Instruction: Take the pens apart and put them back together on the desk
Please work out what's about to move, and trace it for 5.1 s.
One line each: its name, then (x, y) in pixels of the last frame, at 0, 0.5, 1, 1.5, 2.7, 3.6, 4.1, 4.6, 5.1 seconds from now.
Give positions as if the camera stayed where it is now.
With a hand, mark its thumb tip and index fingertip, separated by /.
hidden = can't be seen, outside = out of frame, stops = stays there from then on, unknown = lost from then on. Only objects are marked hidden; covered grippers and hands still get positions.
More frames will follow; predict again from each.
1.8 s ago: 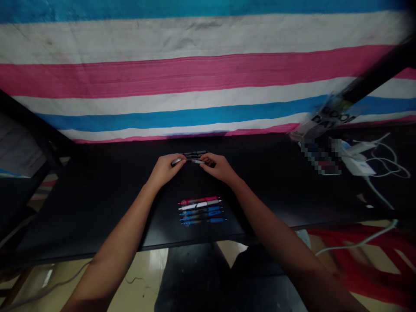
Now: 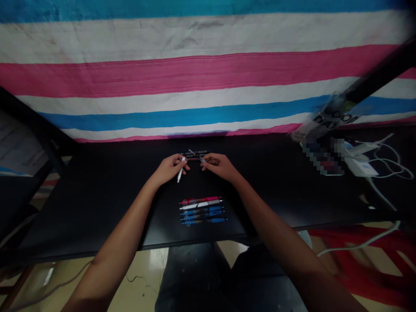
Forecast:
white pen: (181, 171) (180, 170) (180, 169) (180, 169) (181, 169) (179, 168) (183, 160) stops

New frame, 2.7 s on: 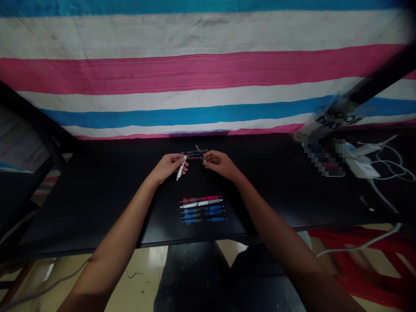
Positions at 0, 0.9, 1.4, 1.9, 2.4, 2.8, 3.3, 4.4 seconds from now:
white pen: (181, 168) (180, 167) (183, 159) (183, 158) (182, 159) (182, 160) (184, 164) (191, 166)
left hand: (188, 159)/(188, 159) (187, 158)/(189, 156) (189, 159)/(189, 156) (189, 159)/(188, 158) (188, 159)/(189, 158) (189, 160)/(189, 160) (190, 164)/(193, 163) (194, 167)/(196, 165)
right hand: (203, 165)/(204, 159) (204, 165)/(205, 161) (205, 163)/(202, 160) (205, 162)/(202, 162) (204, 164)/(203, 161) (204, 164)/(202, 163) (204, 164)/(200, 164) (197, 167)/(198, 167)

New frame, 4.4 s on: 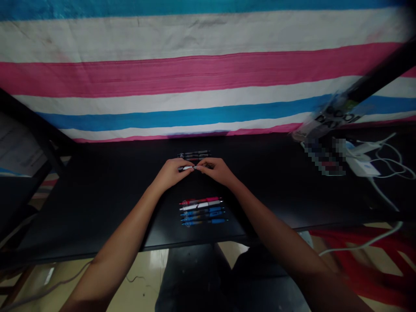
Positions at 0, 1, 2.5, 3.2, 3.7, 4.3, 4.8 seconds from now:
right hand: (196, 168)/(197, 169) (200, 166)/(202, 167) (201, 165)/(204, 167) (201, 165)/(203, 166) (200, 168)/(201, 164) (200, 168)/(201, 165) (201, 164)/(205, 171)

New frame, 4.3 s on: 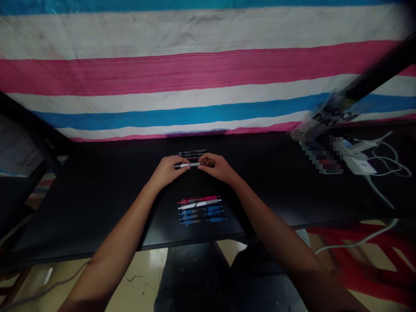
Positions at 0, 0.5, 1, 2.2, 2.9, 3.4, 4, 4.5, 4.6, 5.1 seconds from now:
white pen: (190, 165) (191, 165) (191, 165) (191, 162) (182, 160) (177, 156) (178, 157) stops
left hand: (189, 167)/(190, 164) (189, 167)/(191, 165) (189, 167)/(191, 165) (186, 161)/(186, 158) (162, 141)/(174, 161) (156, 144)/(166, 157) (158, 145)/(168, 156) (159, 144)/(173, 154) (159, 144)/(174, 152) (162, 146)/(172, 155)

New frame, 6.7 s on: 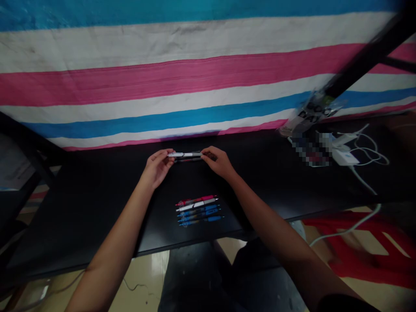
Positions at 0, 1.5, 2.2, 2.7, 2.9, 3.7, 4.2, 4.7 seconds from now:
white pen: (184, 154) (189, 162) stops
red pen: (196, 200) (196, 200) (198, 182) (191, 169) (189, 168) (187, 164) (189, 162) (191, 162)
left hand: (170, 152)/(170, 151) (198, 185)/(196, 182) (197, 183)/(196, 184) (192, 170)/(191, 171) (191, 169)/(190, 170) (189, 167)/(188, 165) stops
right hand: (202, 156)/(201, 155) (205, 158)/(205, 160) (204, 156)/(205, 159) (193, 166)/(200, 173) (192, 167)/(195, 167) (192, 165)/(192, 162) stops

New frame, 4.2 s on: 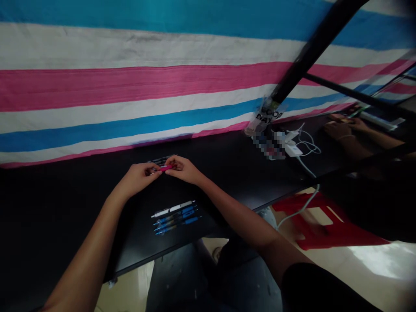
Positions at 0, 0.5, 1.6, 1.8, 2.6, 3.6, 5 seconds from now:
right hand: (165, 171)/(166, 167) (167, 170)/(168, 167) (173, 159)/(173, 160) (173, 158)/(174, 159) (176, 155)/(176, 157) (171, 160)/(171, 162) (173, 163)/(175, 161)

